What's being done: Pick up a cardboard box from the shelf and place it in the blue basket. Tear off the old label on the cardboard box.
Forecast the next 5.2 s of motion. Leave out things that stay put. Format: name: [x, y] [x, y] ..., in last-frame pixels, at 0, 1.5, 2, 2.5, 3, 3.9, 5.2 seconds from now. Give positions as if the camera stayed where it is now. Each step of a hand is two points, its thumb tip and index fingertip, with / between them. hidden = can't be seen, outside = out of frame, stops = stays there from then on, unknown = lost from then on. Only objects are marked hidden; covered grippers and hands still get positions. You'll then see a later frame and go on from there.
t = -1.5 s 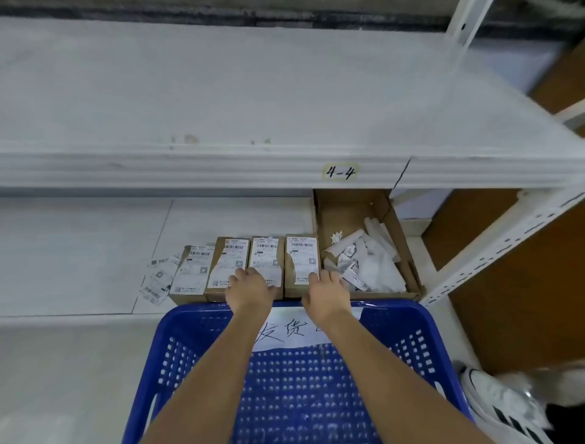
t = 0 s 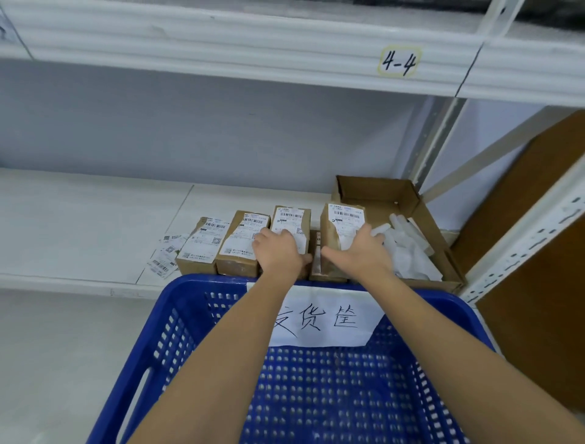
small taped cardboard box: [343, 236] [308, 261] [306, 306] [331, 407] [280, 439] [317, 405] outside
small taped cardboard box: [291, 233] [249, 221] [245, 227] stops
white shipping label: [346, 225] [309, 251] [310, 296] [336, 398] [281, 434] [322, 403] outside
left hand: [310, 253]/[280, 239] [269, 248]/[236, 208] [265, 299]/[260, 234] [294, 426]/[298, 301] outside/[236, 309] outside/[281, 349] outside/[265, 421]
right hand: [322, 248]/[360, 230] [288, 279]/[321, 257] [303, 352]/[328, 290] outside/[350, 359] outside/[301, 383] outside/[318, 425] outside

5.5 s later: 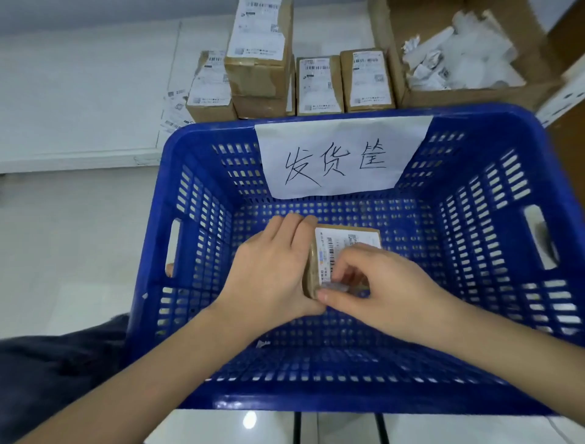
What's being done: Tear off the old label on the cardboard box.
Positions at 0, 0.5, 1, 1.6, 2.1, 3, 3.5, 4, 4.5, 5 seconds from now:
small taped cardboard box: [342, 261] [326, 241] [348, 231] [347, 213] [352, 211] [351, 205] [352, 202] [350, 211] [347, 218] [355, 215]
white shipping label: [346, 252] [328, 230] [348, 217] [353, 203] [358, 199] [355, 191] [357, 187] [344, 197] [346, 198] [365, 196]
left hand: [328, 295]/[304, 229] [302, 291]/[297, 213] [339, 279]/[320, 198] [332, 249]/[313, 181] [343, 246]/[317, 167] [336, 241]/[314, 165] [338, 240]/[318, 156] [336, 235]/[320, 171] [324, 239]/[320, 182] [335, 246]/[323, 179]
right hand: [313, 289]/[334, 283] [298, 269]/[311, 266] [323, 269]/[331, 257] [312, 234]/[335, 235] [332, 237]/[342, 241] [320, 223]/[340, 228] [331, 212]/[347, 225] [321, 226]/[363, 226] [323, 230]/[341, 235] [327, 219]/[350, 235]

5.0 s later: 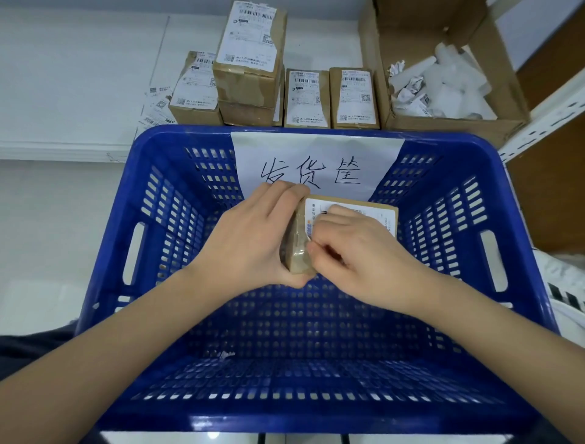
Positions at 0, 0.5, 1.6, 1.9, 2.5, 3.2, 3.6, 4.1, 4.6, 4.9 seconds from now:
small taped cardboard box: [336, 234] [329, 231] [339, 239] [331, 239] [332, 242] [352, 262] [348, 245] [339, 231] [342, 236] [346, 236]
white shipping label: [347, 217] [333, 217] [331, 230] [330, 222] [324, 247] [354, 264] [354, 242] [339, 219] [347, 225] [348, 227]
left hand: [315, 265]/[306, 195] [313, 245]/[303, 190] [321, 273]/[313, 191] [316, 262]/[313, 198] [318, 265]/[315, 200] [321, 302]/[312, 217] [324, 274]/[306, 209] [311, 271]/[297, 202] [314, 266]/[298, 203] [316, 264]/[304, 200]
right hand: [308, 237]/[330, 255] [303, 245]/[342, 259] [319, 235]/[342, 251] [310, 229]/[334, 252] [318, 226]/[334, 242] [311, 243]/[323, 256] [311, 230]/[322, 243] [311, 227]/[328, 246] [304, 235]/[329, 254] [311, 236]/[335, 254]

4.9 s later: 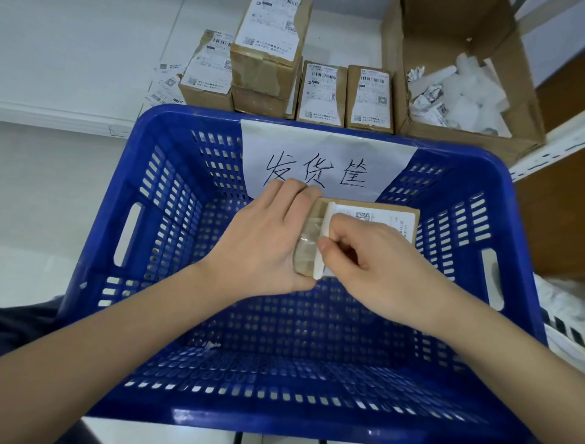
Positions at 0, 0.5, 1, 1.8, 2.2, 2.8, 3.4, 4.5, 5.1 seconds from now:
small taped cardboard box: [351, 240] [353, 233] [351, 242] [338, 228] [335, 222] [330, 219] [329, 219] [324, 202] [330, 218]
white shipping label: [356, 233] [335, 232] [330, 240] [339, 225] [336, 218] [333, 223] [330, 224] [333, 204] [336, 219]
left hand: [317, 266]/[311, 198] [318, 261]/[311, 187] [327, 272]/[301, 197] [319, 259]/[284, 189] [319, 256]/[290, 181] [312, 253]/[311, 181] [307, 248]/[312, 184] [306, 232]/[309, 182] [308, 250]/[320, 201]
right hand: [316, 237]/[341, 259] [329, 233]/[352, 255] [316, 237]/[343, 255] [348, 221]/[361, 243] [345, 214]/[342, 187] [342, 219]/[320, 205] [334, 215]/[316, 209] [350, 177]/[334, 208] [344, 205]/[345, 217]

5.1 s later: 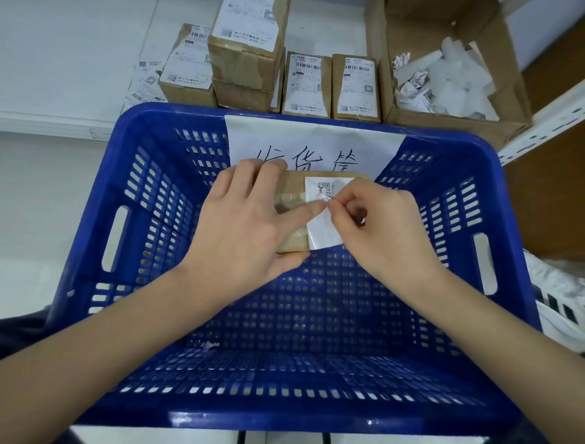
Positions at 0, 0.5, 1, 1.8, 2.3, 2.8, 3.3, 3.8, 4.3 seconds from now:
small taped cardboard box: [319, 211] [314, 198] [321, 201] [309, 190] [313, 201] [325, 205] [322, 222] [321, 224] [325, 234]
white shipping label: [325, 211] [321, 198] [326, 199] [321, 184] [321, 195] [325, 203] [315, 216] [316, 224] [333, 232]
left hand: [299, 244]/[309, 194] [299, 229]/[301, 188] [304, 236]/[304, 196] [303, 228]/[298, 181] [303, 232]/[295, 183] [310, 228]/[296, 166] [282, 261]/[274, 178] [278, 271]/[271, 190] [285, 277]/[281, 196]
right hand: [332, 197]/[334, 209] [324, 202]/[324, 205] [332, 202]/[334, 206] [309, 209]/[303, 200] [296, 221]/[318, 212] [318, 197]/[321, 209] [298, 224]/[307, 236] [315, 215]/[322, 223] [336, 222]/[344, 231]

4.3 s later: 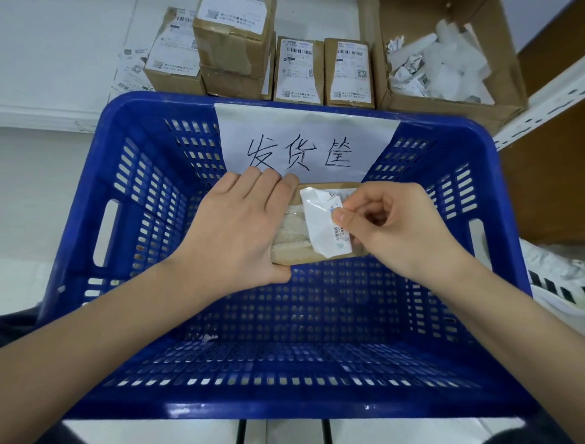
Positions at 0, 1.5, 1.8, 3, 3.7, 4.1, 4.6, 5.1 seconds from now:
small taped cardboard box: [319, 222] [304, 193] [310, 205] [314, 203] [312, 199] [314, 200] [318, 208] [319, 212]
white shipping label: [326, 220] [321, 186] [326, 202] [323, 195] [323, 191] [323, 193] [324, 204] [326, 213]
left hand: [280, 267]/[274, 185] [278, 238]/[279, 168] [286, 242]/[291, 175] [290, 239]/[297, 193] [288, 237]/[296, 186] [291, 237]/[298, 185] [297, 241]/[304, 192] [297, 245]/[299, 200]
right hand: [330, 210]/[338, 218] [323, 195]/[320, 210] [327, 200]/[329, 204] [335, 204]/[332, 196] [330, 203]/[312, 186] [321, 203]/[322, 183] [330, 193]/[328, 193] [326, 195]/[334, 198]

